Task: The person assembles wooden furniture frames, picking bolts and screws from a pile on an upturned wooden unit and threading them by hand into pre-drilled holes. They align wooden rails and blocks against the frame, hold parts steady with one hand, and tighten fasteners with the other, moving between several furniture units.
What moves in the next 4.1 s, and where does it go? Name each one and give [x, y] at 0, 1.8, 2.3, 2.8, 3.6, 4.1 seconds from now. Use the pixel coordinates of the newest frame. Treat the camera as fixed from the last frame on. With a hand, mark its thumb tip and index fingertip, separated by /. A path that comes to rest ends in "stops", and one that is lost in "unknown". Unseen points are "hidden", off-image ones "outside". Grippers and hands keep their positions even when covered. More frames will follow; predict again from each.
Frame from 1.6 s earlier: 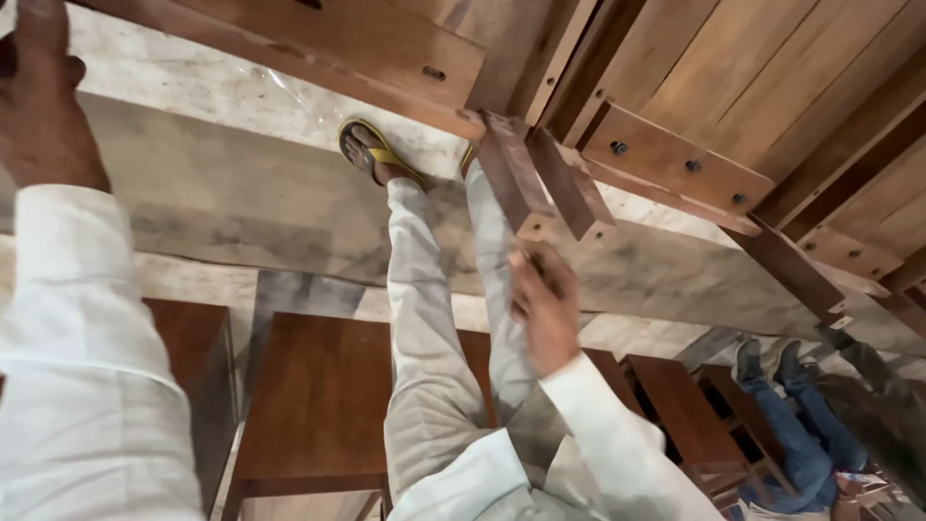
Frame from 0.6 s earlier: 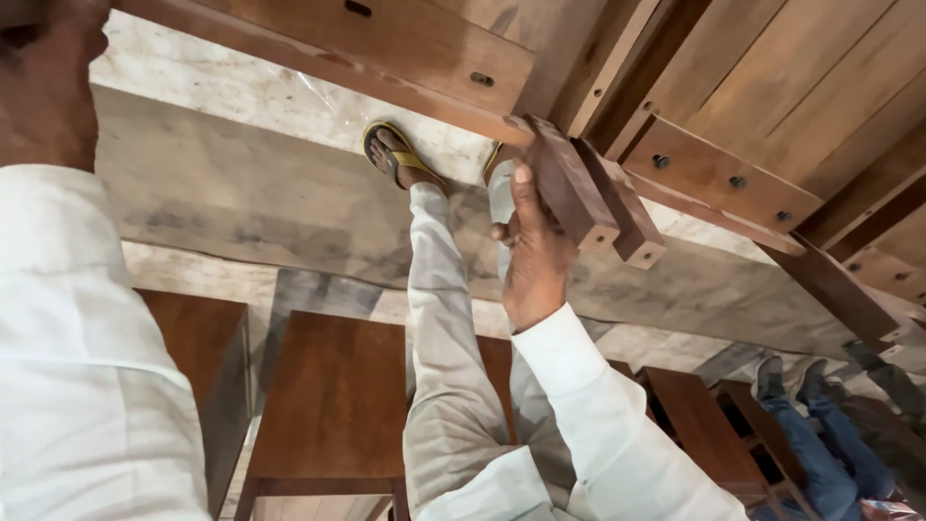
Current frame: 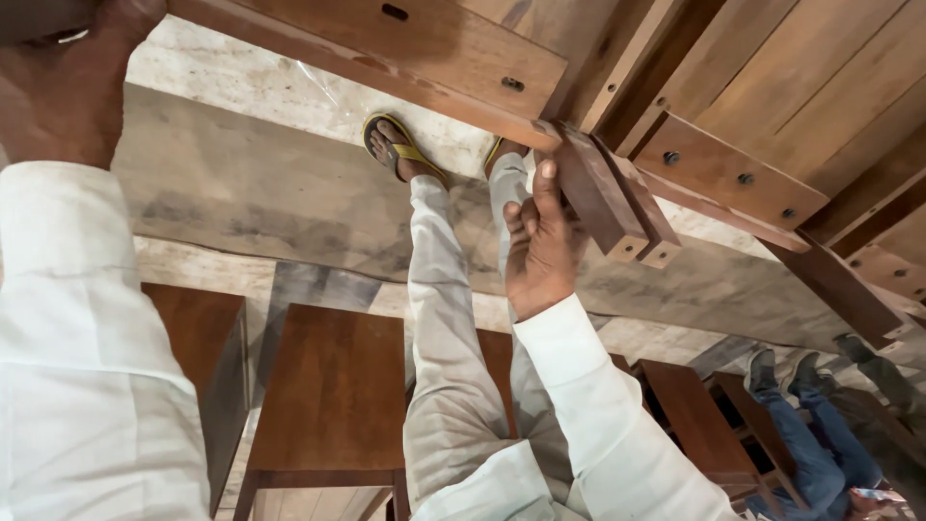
right hand: [547, 167]/[552, 161] [527, 305]/[523, 293] [514, 317]/[510, 300] [545, 183]/[542, 165] [552, 174]/[537, 147] [498, 263]/[489, 251]

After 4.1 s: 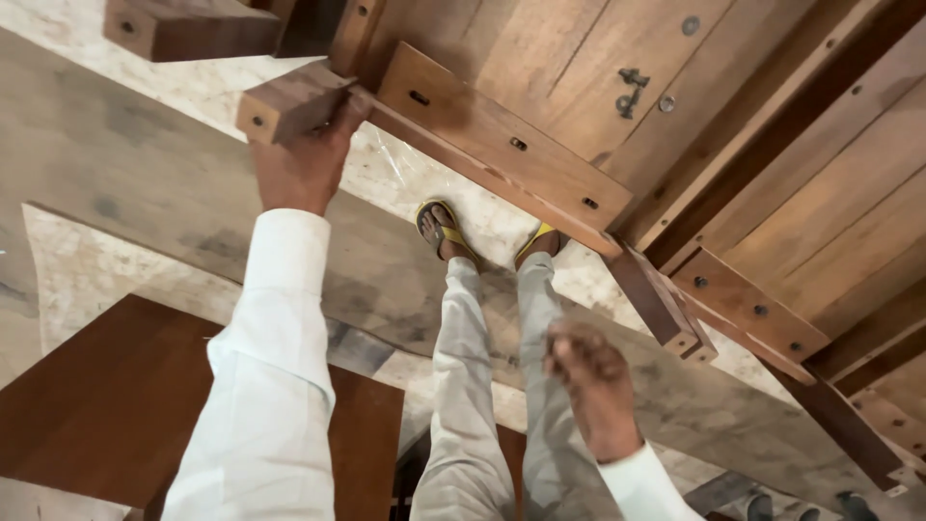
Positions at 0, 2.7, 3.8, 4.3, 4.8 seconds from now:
right hand: [564, 346]/[555, 335] [615, 203]/[612, 198] [614, 216]/[615, 206] [608, 216]/[612, 200] [607, 214]/[610, 198]

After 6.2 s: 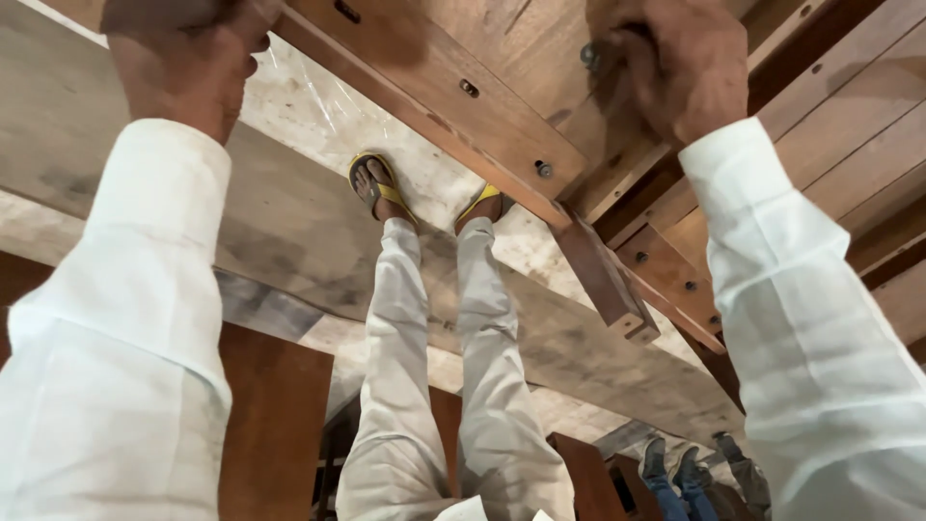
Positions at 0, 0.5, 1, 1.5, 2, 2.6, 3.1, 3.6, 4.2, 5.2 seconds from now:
dark metal bolt with washer: [590, 55] [483, 92] [476, 91] [461, 83] [469, 88] [469, 87] [477, 89] stops
dark metal bolt with washer: [597, 41] [597, 41] [597, 41] [597, 41] [597, 41] [597, 41] hidden hidden [659, 59] [626, 83]
left hand: outside/[259, 2] [281, 4]/outside outside/[242, 7] outside outside [278, 4]/outside [277, 9]/outside outside [471, 158]/[470, 129] [592, 63]/[594, 57]
right hand: [623, 30]/[617, 25] [514, 98]/[505, 93] [459, 96]/[471, 80] [465, 102]/[464, 79] [461, 109]/[465, 71] [470, 110]/[482, 84] [549, 75]/[557, 54] [626, 72]/[629, 50] [679, 74]/[677, 60] [647, 98]/[648, 89]

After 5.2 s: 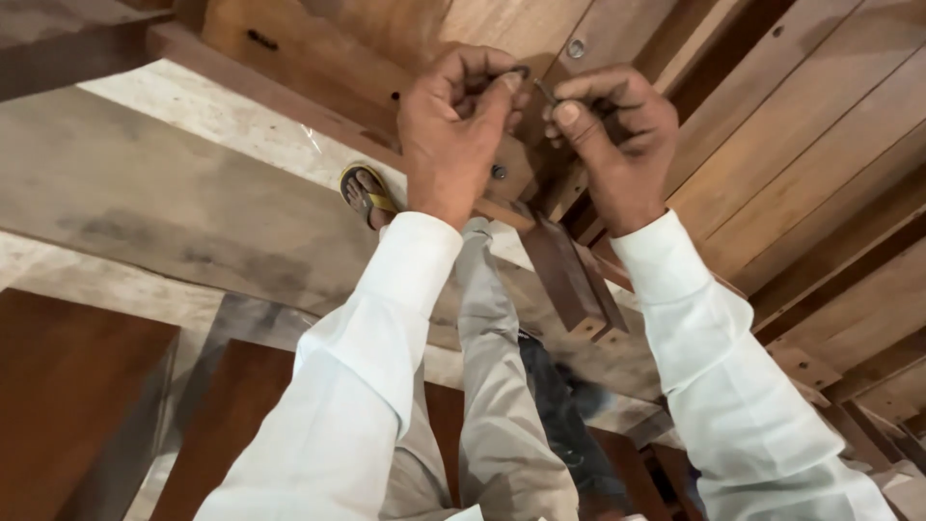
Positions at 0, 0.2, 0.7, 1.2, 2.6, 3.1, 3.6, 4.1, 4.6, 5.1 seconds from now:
wooden leg frame with slotted rail: [379, 113] [379, 113] [379, 113] [379, 126] [375, 141] [343, 125] [332, 120] [336, 127] [346, 129] [341, 133]
dark metal bolt with washer: [543, 91] [521, 93] [404, 125] [246, 64] hidden hidden hidden [245, 54] [225, 44] [225, 44]
left hand: [506, 75]/[508, 68] [496, 88]/[501, 75] [385, 145]/[378, 125] [146, 57]/[40, 25] [148, 46]/[56, 9] [159, 38]/[57, 6] [161, 44]/[70, 9] [170, 44]/[89, 15] [170, 42]/[81, 9] [161, 44]/[72, 5]
right hand: [565, 105]/[568, 94] [541, 104]/[547, 94] [418, 126]/[406, 112] [265, 68]/[257, 54] [252, 71]/[227, 53] [229, 60]/[231, 34] [232, 62]/[210, 35] [247, 69]/[214, 29] [233, 57]/[222, 29] [232, 60]/[229, 37]

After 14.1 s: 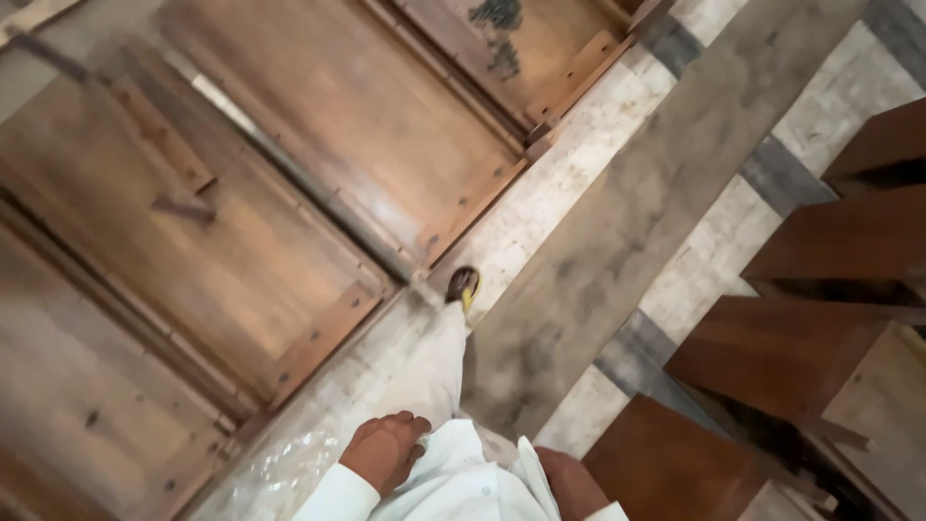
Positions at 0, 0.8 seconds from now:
left hand: [420, 450]/[428, 431] [525, 124]/[527, 102]

